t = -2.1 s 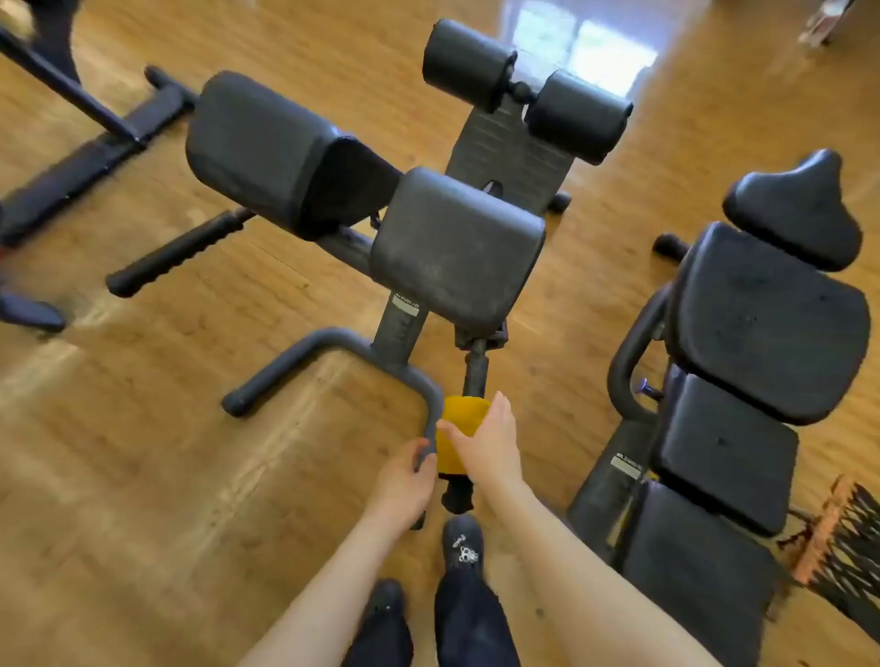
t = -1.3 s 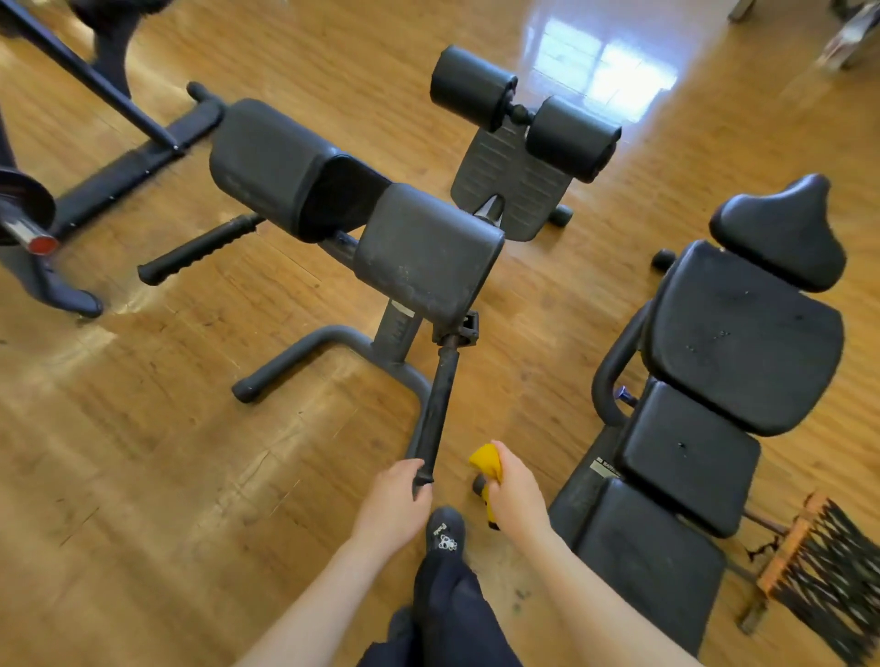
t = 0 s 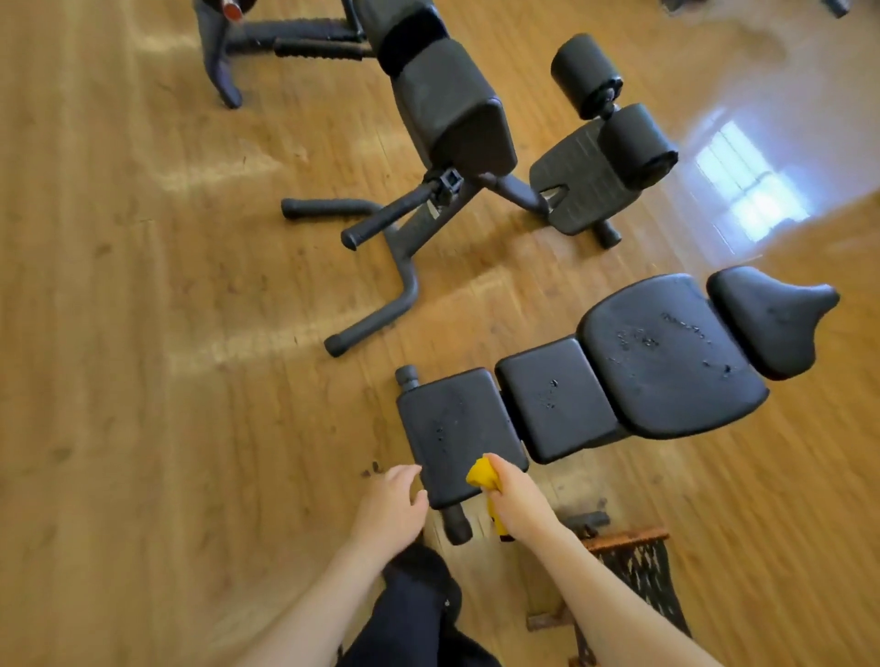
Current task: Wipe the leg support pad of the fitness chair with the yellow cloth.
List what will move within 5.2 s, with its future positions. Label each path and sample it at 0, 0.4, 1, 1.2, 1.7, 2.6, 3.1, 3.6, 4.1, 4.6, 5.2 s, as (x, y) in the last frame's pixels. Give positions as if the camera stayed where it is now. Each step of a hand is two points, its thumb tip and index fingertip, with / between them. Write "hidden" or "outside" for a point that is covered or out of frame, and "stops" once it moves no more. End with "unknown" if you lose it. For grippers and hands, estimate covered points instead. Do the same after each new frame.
yellow cloth: (484, 479) (495, 442) (444, 420) (450, 432) (449, 436) (426, 418) (458, 473) (419, 423) (443, 421) (462, 476) (456, 464)
left hand: (422, 483)/(419, 457) (438, 451)/(428, 428) (450, 460)/(414, 449) (457, 462)/(423, 454) (463, 478)/(423, 483) (471, 485)/(412, 501) (472, 487)/(412, 501) (471, 484)/(414, 494) (473, 487)/(416, 495) (473, 486)/(416, 493) (475, 484)/(420, 487)
right hand: (490, 483)/(478, 471) (502, 446)/(487, 416) (453, 415)/(422, 406) (448, 456)/(427, 417) (448, 444)/(432, 423) (430, 419)/(409, 419) (472, 496)/(453, 498) (418, 434)/(397, 424) (447, 421)/(426, 417) (470, 489)/(446, 492) (461, 468)/(440, 468)

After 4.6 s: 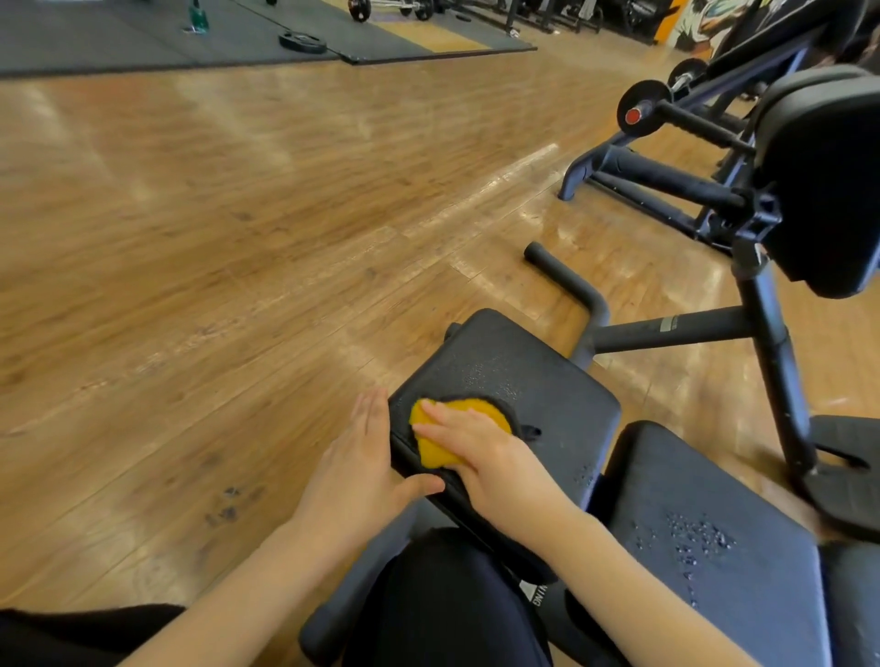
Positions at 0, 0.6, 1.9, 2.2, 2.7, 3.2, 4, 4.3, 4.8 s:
yellow cloth: (452, 429) (464, 414) (527, 419) (461, 384) (592, 382) (509, 470) (427, 390) (526, 481) (445, 376)
left hand: (447, 470)/(380, 370) (451, 470)/(395, 365) (458, 484)/(396, 370) (455, 478)/(391, 369) (458, 478)/(395, 372) (452, 485)/(396, 370) stops
right hand: (440, 459)/(408, 422) (463, 428)/(441, 390) (529, 434)/(507, 395) (456, 397)/(427, 357) (581, 390)/(575, 356) (523, 479)/(490, 431) (406, 409)/(388, 365) (507, 508)/(484, 455) (433, 386)/(416, 350)

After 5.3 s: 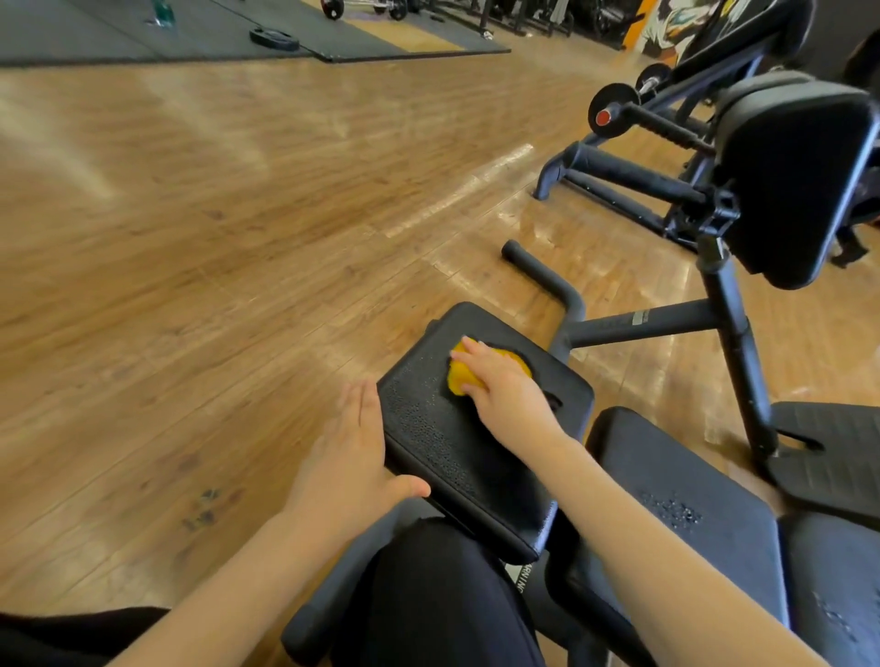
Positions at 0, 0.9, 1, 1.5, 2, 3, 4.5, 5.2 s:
yellow cloth: (473, 371) (453, 326) (486, 342) (464, 322) (555, 370) (493, 312) (427, 322) (372, 377)
left hand: (437, 475)/(370, 363) (432, 467)/(365, 358) (432, 464)/(365, 356) (432, 465)/(368, 357) (437, 469)/(372, 357) (439, 469)/(373, 353) (401, 447)/(336, 353) (407, 457)/(335, 366)
right hand: (461, 374)/(447, 337) (444, 331)/(431, 302) (478, 350)/(466, 319) (450, 332)/(441, 296) (543, 375)/(534, 341) (478, 310)/(482, 312) (405, 322)/(421, 322) (357, 383)/(382, 387)

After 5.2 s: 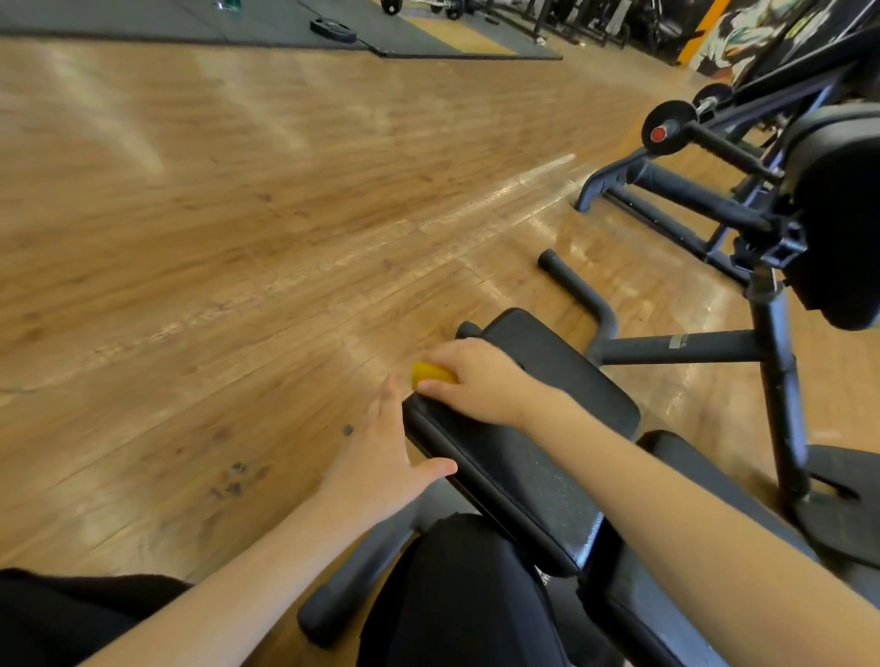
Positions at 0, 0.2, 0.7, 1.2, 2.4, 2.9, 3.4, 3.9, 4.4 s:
yellow cloth: (432, 374) (452, 367) (436, 381) (428, 389) (546, 524) (534, 508) (479, 454) (611, 400) (564, 371)
left hand: (461, 458)/(398, 360) (467, 463)/(417, 364) (468, 469)/(423, 364) (436, 482)/(380, 382) (444, 506)/(433, 367) (456, 507)/(434, 371) (460, 500)/(432, 372) (481, 505)/(442, 384) (464, 514)/(446, 383)
right hand: (417, 379)/(439, 386) (436, 379)/(445, 371) (423, 392)/(433, 388) (405, 398)/(424, 401) (526, 551)/(531, 490) (505, 560)/(516, 488) (450, 500)/(459, 421) (596, 399)/(610, 371) (557, 367)/(566, 337)

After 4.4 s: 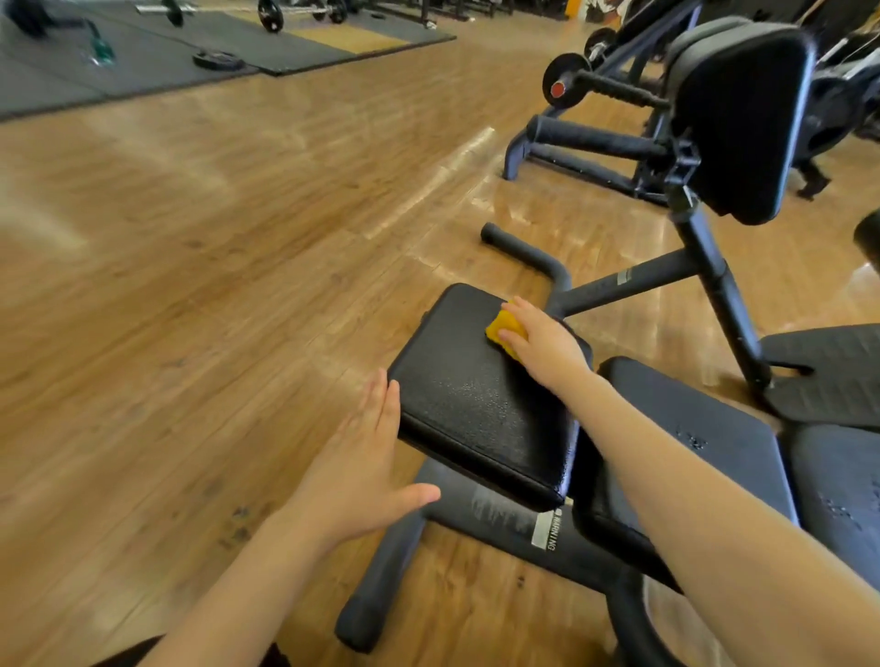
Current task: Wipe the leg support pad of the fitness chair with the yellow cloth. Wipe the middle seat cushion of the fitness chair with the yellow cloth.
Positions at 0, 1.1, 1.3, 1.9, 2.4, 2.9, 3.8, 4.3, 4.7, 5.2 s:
yellow cloth: (505, 329) (589, 369) (581, 345) (571, 461) (580, 359) (574, 494) (496, 463) (489, 470) (562, 508) (665, 376)
left hand: (440, 482)/(393, 369) (483, 488)/(446, 381) (480, 483)/(446, 377) (485, 479)/(455, 377) (475, 455)/(438, 377) (470, 446)/(442, 370) (454, 445)/(441, 373) (442, 448)/(442, 378) (487, 463)/(459, 379) (578, 481)/(528, 445)
right hand: (496, 327)/(499, 297) (587, 344)/(574, 356) (576, 340)/(582, 352) (573, 438)/(567, 451) (577, 357)/(585, 368) (582, 466)/(576, 462) (492, 515)/(484, 438) (487, 525)/(472, 448) (570, 512)/(549, 442) (668, 387)/(650, 341)

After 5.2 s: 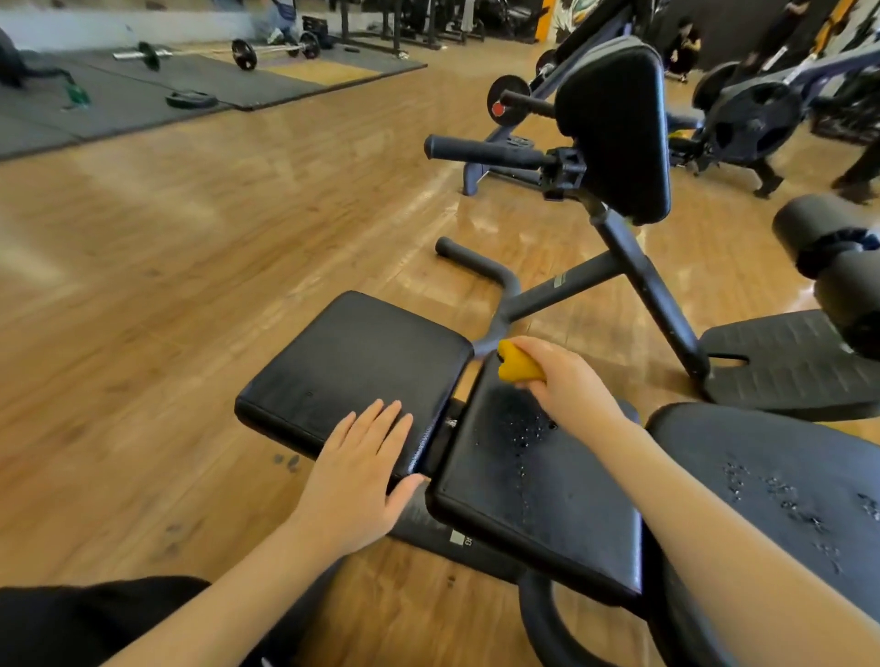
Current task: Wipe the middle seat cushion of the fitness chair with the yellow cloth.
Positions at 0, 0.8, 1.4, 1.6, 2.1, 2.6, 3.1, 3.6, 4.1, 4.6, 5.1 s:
yellow cloth: (518, 363) (481, 397) (487, 487) (495, 485) (518, 372) (520, 467) (545, 379) (537, 517) (571, 381) (562, 514) (606, 395)
left hand: (420, 460)/(397, 434) (417, 460)/(403, 419) (426, 460)/(406, 415) (419, 465)/(402, 427) stops
right hand: (520, 373)/(506, 332) (475, 406)/(471, 374) (498, 502)/(461, 471) (446, 516)/(451, 447) (505, 388)/(499, 354) (511, 492)/(491, 433) (534, 393)/(541, 349) (525, 542)/(507, 488) (566, 386)/(563, 364) (557, 523)/(539, 470) (598, 400)/(593, 378)

